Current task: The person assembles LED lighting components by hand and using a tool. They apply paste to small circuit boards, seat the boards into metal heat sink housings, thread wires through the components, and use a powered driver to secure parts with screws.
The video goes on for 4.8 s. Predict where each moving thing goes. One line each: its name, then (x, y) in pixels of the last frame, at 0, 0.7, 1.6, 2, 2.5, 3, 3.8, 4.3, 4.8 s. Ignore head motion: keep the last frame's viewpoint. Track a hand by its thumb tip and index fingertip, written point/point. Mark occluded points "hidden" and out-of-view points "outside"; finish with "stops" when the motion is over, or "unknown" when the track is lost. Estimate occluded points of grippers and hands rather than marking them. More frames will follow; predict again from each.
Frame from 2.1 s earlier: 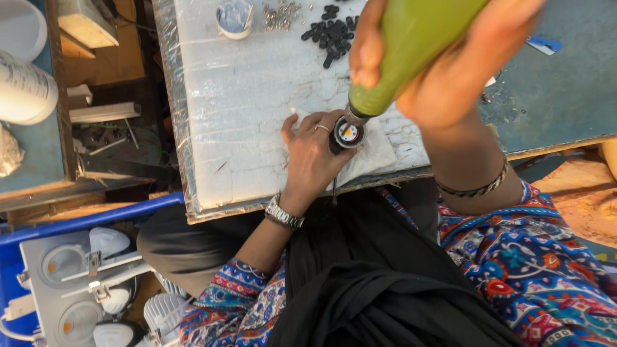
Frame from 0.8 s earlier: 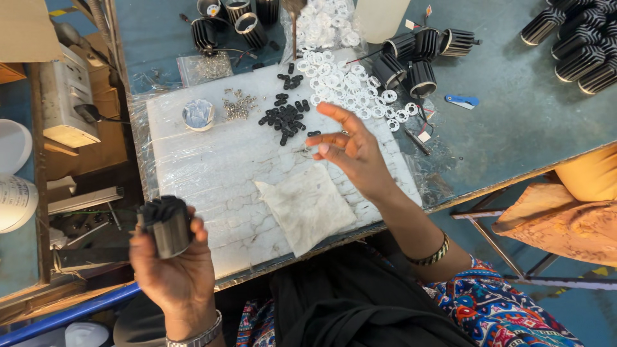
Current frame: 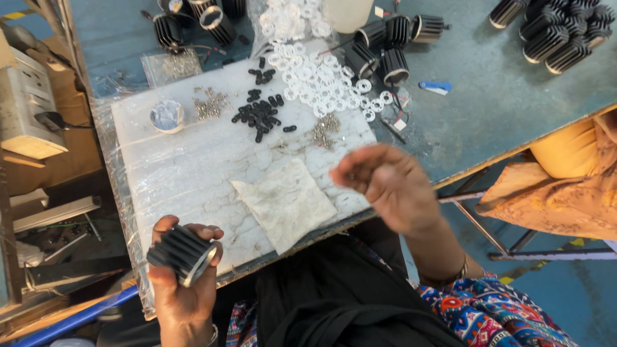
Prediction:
black finned heat sink housing with wire: (182, 254) (292, 208) (325, 248) (331, 264) (325, 281) (316, 287) (319, 266) (318, 228) (418, 173)
left hand: (155, 277)/(176, 220) (318, 224)/(297, 183) (349, 259)/(335, 231) (353, 273)/(332, 239) (347, 286)/(336, 253) (349, 290)/(313, 255) (346, 278)/(328, 249) (342, 238)/(332, 222) (421, 200)/(432, 152)
right hand: (381, 171)/(355, 161) (436, 140)/(390, 100) (325, 226)/(332, 219) (335, 235)/(337, 231) (339, 273)/(343, 264) (344, 297)/(350, 282) (336, 277)/(347, 262) (346, 276)/(356, 269) (417, 234)/(437, 232)

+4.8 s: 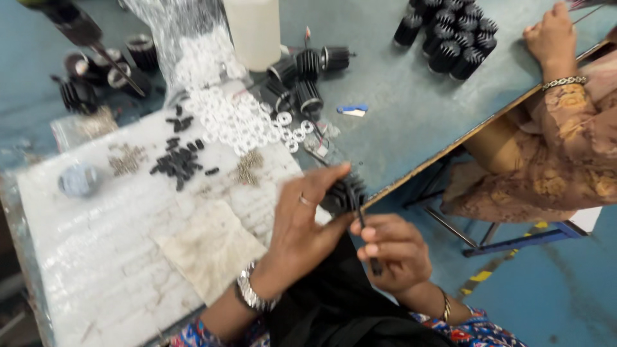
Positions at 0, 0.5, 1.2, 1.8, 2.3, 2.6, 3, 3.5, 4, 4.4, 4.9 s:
black finned heat sink housing with wire: (344, 191) (348, 176) (344, 176) (342, 176) (302, 191) (234, 231) (241, 234) (229, 224) (236, 224) (231, 220) (229, 219)
small black plastic wire clamp: (211, 172) (211, 172) (211, 172) (211, 172) (211, 172) (211, 172) (211, 172) (211, 172) (211, 172) (211, 172) (209, 156)
left hand: (353, 216)/(346, 171) (364, 197)/(348, 142) (357, 193)/(344, 162) (351, 194)/(349, 173) (331, 209)/(306, 189) (264, 238)/(235, 229) (264, 238)/(235, 229) (251, 227)/(224, 223) (255, 229)/(232, 222) (246, 234)/(236, 219) (245, 228)/(234, 221)
right hand: (356, 249)/(373, 244) (382, 227)/(396, 219) (348, 220)/(367, 221) (343, 217)/(359, 222) (382, 219)/(385, 226) (399, 236)/(408, 248) (423, 197)/(402, 197) (443, 155)/(438, 139) (307, 166)/(314, 174) (240, 151)/(237, 144) (234, 154)/(232, 147)

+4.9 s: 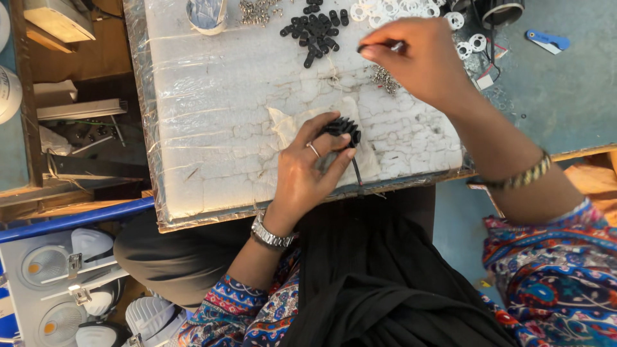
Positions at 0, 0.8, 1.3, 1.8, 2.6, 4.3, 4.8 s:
black finned heat sink housing with wire: (339, 135) (339, 142) (336, 148) (342, 145) (341, 153) (335, 145) (338, 147)
small black plastic wire clamp: (362, 48) (361, 131) hidden hidden hidden hidden hidden
left hand: (353, 151)/(344, 140) (350, 156)/(341, 133) (349, 160)/(343, 132) (344, 153)/(342, 140) (339, 157)/(338, 147) (340, 152)/(338, 142) (342, 152)/(340, 145)
right hand: (365, 56)/(364, 46) (372, 131)/(371, 123) (354, 147)/(353, 144) (361, 152)/(352, 143) (356, 157)/(353, 146) unknown

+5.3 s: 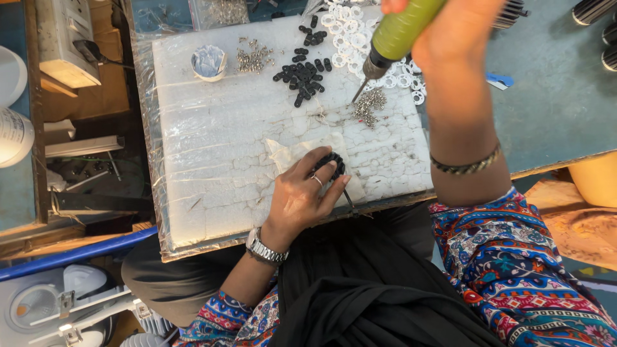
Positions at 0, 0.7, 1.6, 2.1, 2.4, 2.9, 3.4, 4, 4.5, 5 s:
green electric screwdriver: hidden (445, 90) (446, 95) (437, 106) (432, 108) (387, 119) (384, 110) (403, 118) (390, 111) (369, 99)
left hand: (345, 176)/(333, 165) (345, 174)/(332, 167) (334, 174)/(331, 167) (332, 174)/(332, 167) (331, 173)/(330, 164) (329, 173)/(333, 163) (335, 170)/(336, 159) (333, 165)/(334, 154) stops

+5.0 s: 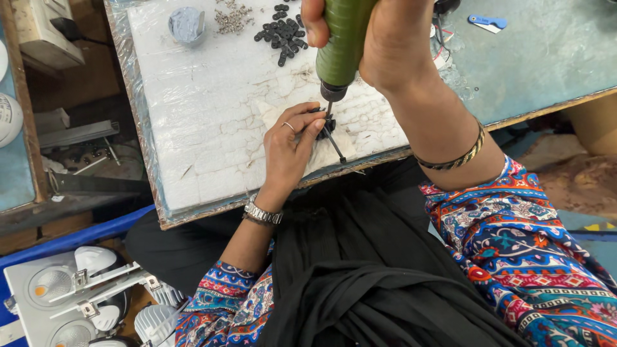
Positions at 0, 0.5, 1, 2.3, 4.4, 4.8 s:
green electric screwdriver: (345, 31) (346, 47) (361, 46) (366, 36) hidden (363, 44)
right hand: outside/(330, 18) outside/(332, 29) (426, 15)/(348, 35) outside/(352, 21) unknown

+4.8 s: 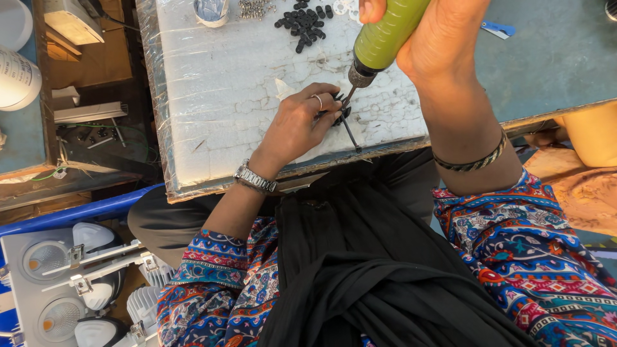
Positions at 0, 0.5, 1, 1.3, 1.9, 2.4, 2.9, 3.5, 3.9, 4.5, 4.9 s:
green electric screwdriver: (390, 29) (399, 33) (407, 28) (418, 19) (385, 19) (413, 3) outside outside outside outside outside
small silver screw: hidden hidden hidden hidden hidden hidden hidden (374, 67) (331, 71) (321, 85) (324, 86)
left hand: (338, 115)/(337, 105) (338, 115)/(336, 107) (338, 114)/(336, 106) (337, 112)/(335, 102) (331, 134)/(330, 82) (346, 132)/(332, 88) (341, 118)/(326, 77) (379, 75)/(372, 71) (348, 74)/(330, 72) (332, 86)/(318, 83) (332, 88)/(323, 83)
right hand: outside/(390, 12) outside/(387, 33) (508, 7)/(383, 28) (521, 19)/(383, 16) outside unknown

